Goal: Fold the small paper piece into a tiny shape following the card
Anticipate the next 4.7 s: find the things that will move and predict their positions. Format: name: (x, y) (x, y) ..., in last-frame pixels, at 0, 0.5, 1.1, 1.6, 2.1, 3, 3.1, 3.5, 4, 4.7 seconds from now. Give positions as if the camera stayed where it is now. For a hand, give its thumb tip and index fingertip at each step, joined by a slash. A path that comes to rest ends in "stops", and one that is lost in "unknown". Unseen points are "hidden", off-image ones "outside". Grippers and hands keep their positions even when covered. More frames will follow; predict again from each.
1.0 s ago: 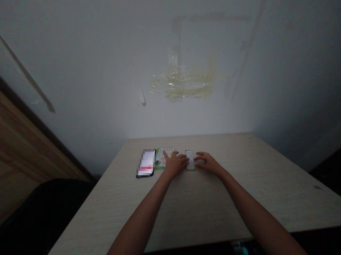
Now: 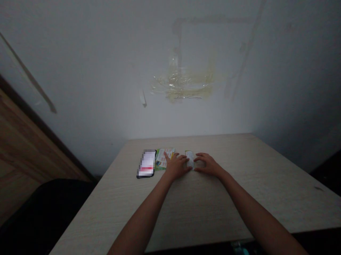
right hand: (196, 169)/(195, 162) (196, 164)/(195, 163) (195, 159)/(194, 159) (196, 159)/(195, 159) (196, 156)/(194, 155) (195, 159)/(194, 157) (195, 159)/(194, 157) (195, 162)/(194, 157) (196, 168)/(194, 158) (197, 172)/(194, 159)

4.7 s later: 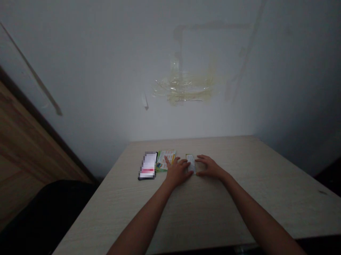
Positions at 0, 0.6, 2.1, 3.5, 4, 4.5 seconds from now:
right hand: (198, 174)/(195, 161) (198, 165)/(196, 165) (197, 159)/(196, 156) (197, 168)/(196, 159) (198, 174)/(195, 160) (198, 175)/(195, 161)

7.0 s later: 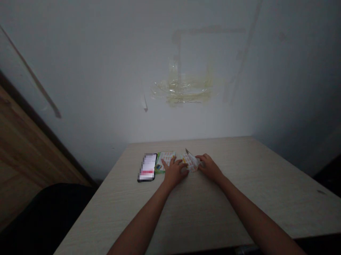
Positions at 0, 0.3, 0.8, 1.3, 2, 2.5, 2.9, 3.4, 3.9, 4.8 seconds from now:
left hand: (188, 172)/(188, 165) (187, 172)/(189, 165) (187, 172)/(193, 164) (188, 172)/(192, 167) (190, 173)/(190, 166) (190, 172)/(189, 165) (189, 168)/(188, 164) (187, 167)/(186, 160) (185, 166)/(183, 157) (188, 167)/(190, 164)
right hand: (201, 166)/(195, 158) (202, 168)/(193, 155) (196, 169)/(194, 154) (198, 169)/(194, 164) (197, 174)/(193, 163) (201, 170)/(195, 162) (201, 165)/(196, 161) (198, 165)/(196, 161) (196, 166)/(198, 153) (196, 167)/(192, 164)

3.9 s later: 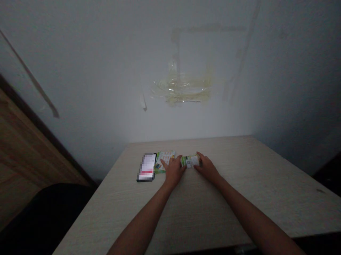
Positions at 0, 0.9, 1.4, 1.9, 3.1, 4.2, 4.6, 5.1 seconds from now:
left hand: (185, 165)/(182, 156) (187, 167)/(189, 163) stops
right hand: (196, 166)/(197, 152) (196, 166)/(192, 163) (201, 167)/(193, 163) (199, 168)/(195, 165) (192, 164)/(193, 163) stops

